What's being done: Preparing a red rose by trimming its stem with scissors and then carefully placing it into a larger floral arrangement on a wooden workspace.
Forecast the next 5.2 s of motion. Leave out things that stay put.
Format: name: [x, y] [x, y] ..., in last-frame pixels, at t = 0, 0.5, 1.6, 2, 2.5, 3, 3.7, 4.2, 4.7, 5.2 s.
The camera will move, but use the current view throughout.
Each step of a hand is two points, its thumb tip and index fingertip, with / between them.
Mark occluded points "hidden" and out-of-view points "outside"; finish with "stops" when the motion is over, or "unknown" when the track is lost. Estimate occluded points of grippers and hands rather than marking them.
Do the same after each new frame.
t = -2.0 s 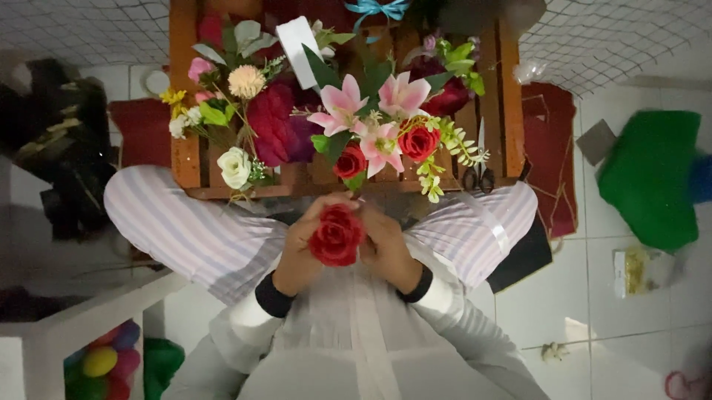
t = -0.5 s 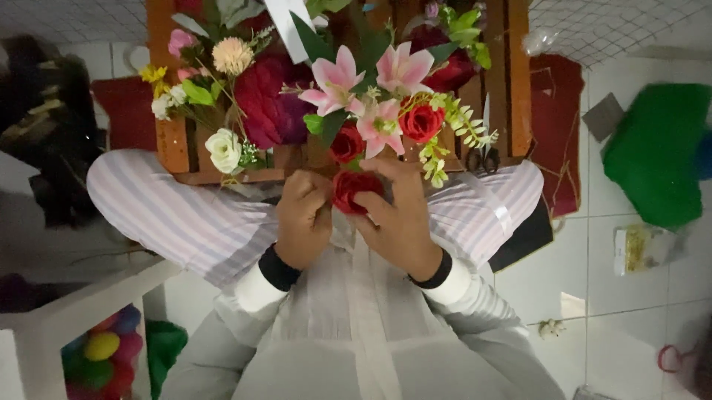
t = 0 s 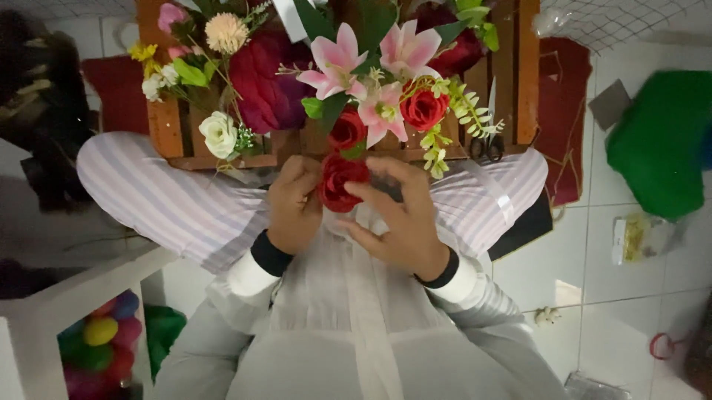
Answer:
left hand: [324, 167]/[332, 180] [324, 176]/[326, 192] [320, 169]/[325, 190] [307, 167]/[323, 185] [315, 173]/[337, 185] [311, 169]/[320, 196] [305, 170]/[321, 188] [318, 176]/[332, 193] [304, 171]/[322, 187] [315, 173]/[330, 180]
right hand: [341, 214]/[347, 184] [333, 193]/[357, 179] [357, 195]/[355, 194] [341, 210]/[344, 185] [335, 193]/[352, 183] [344, 188]/[351, 189] [339, 208]/[344, 186] [337, 192]/[349, 190] [357, 205]/[358, 199] [319, 208]/[346, 190]

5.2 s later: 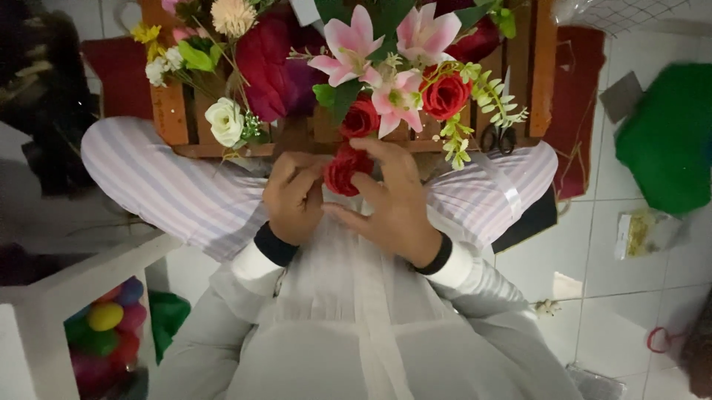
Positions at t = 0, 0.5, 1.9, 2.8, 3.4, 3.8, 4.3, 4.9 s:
red artificial rose: [346, 171] [341, 167] [346, 166] [351, 166] [360, 165] [364, 173] [367, 181] [353, 187]
left hand: [318, 160]/[334, 166] [301, 158]/[323, 174] [320, 164]/[332, 179] [324, 169]/[332, 181] [341, 173]/[343, 177] [338, 182]/[352, 184] [344, 190]/[353, 199] [328, 190]/[350, 187]
right hand: [323, 196]/[351, 177] [354, 189]/[358, 182] [331, 195]/[352, 166] [323, 197]/[354, 171] [378, 172]/[373, 182] [375, 191]/[376, 183] [367, 200]/[368, 195] [359, 208]/[355, 196]

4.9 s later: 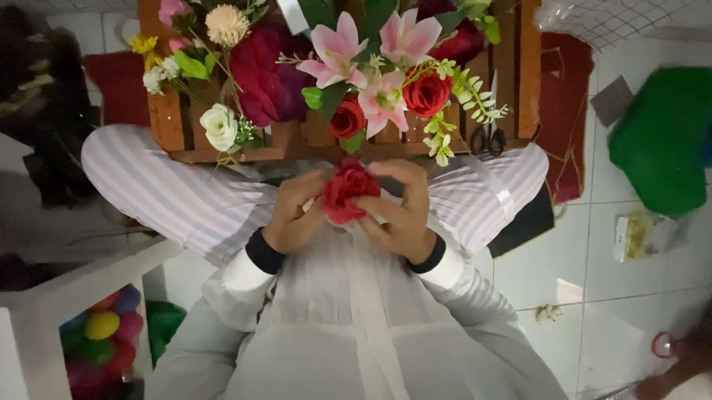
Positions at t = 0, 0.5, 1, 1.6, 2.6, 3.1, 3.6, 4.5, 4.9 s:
red artificial rose: [349, 192] [341, 181] [350, 180] [339, 175] [338, 172] [336, 174] [332, 177] [345, 179] [331, 181]
left hand: [326, 195]/[347, 193] [326, 177]/[338, 164] [321, 170]/[337, 174] [328, 168]/[344, 180] [317, 165]/[336, 168] [322, 178]/[337, 180] [323, 174]/[329, 181] [310, 170]/[334, 176] [312, 177]/[322, 178]
right hand: [355, 213]/[351, 201] [349, 207]/[346, 181] [346, 192]/[351, 177] [359, 183]/[341, 186] [348, 181]/[342, 175] [360, 183]/[341, 186] [333, 201]/[335, 177] [342, 192]/[348, 194] [370, 189]/[354, 185]

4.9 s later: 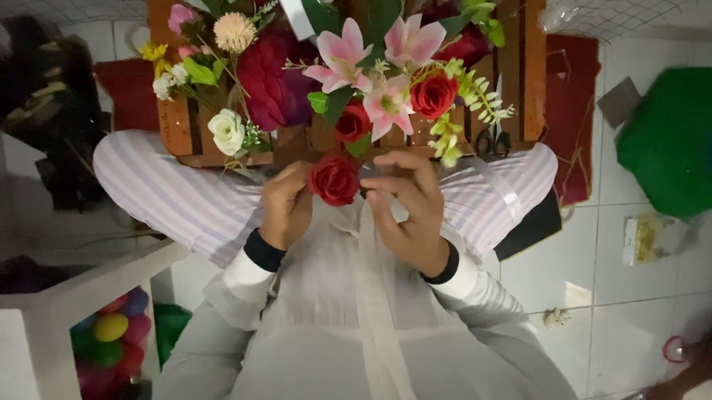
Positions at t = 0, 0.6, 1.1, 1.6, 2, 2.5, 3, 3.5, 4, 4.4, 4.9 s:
red artificial rose: [334, 179] [343, 192] [343, 193] [343, 194] [338, 193] [338, 197] [343, 207] [351, 195] [336, 197] [334, 189] [338, 186]
left hand: [315, 175]/[324, 176] [321, 182]/[337, 167] [322, 177]/[339, 170] [333, 180]/[343, 177] [327, 176]/[340, 188] [331, 185]/[338, 193] [334, 197]/[341, 198] [336, 184]/[345, 173] [346, 199]/[338, 191] [321, 180]/[340, 169] [320, 171]/[339, 165]
right hand: [373, 186]/[357, 183] [348, 189]/[338, 162] [352, 189]/[343, 168] [353, 193]/[349, 168] [345, 199]/[349, 175] [353, 201]/[345, 178] [334, 206]/[336, 194] [343, 179]/[354, 181] [336, 191]/[351, 181] [348, 177]/[345, 177] [347, 183]/[350, 163]

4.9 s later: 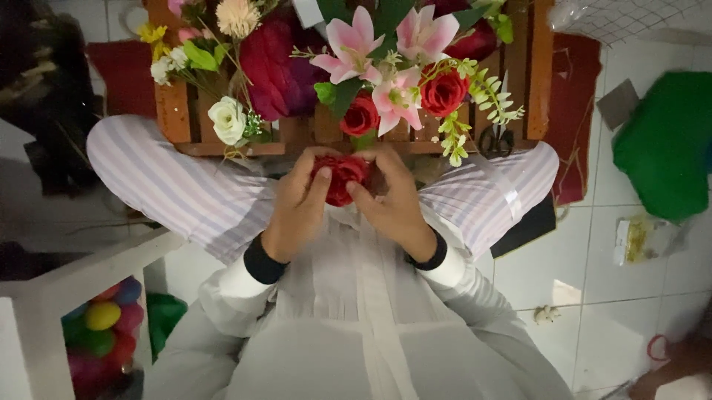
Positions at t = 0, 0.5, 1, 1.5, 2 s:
left hand: [323, 164]/[342, 158] [349, 185]/[346, 155] [334, 184]/[345, 158] [333, 197]/[345, 157] [341, 190]/[344, 158]
right hand: [349, 176]/[353, 156] [351, 169]/[353, 167] [351, 169]/[354, 171] stops

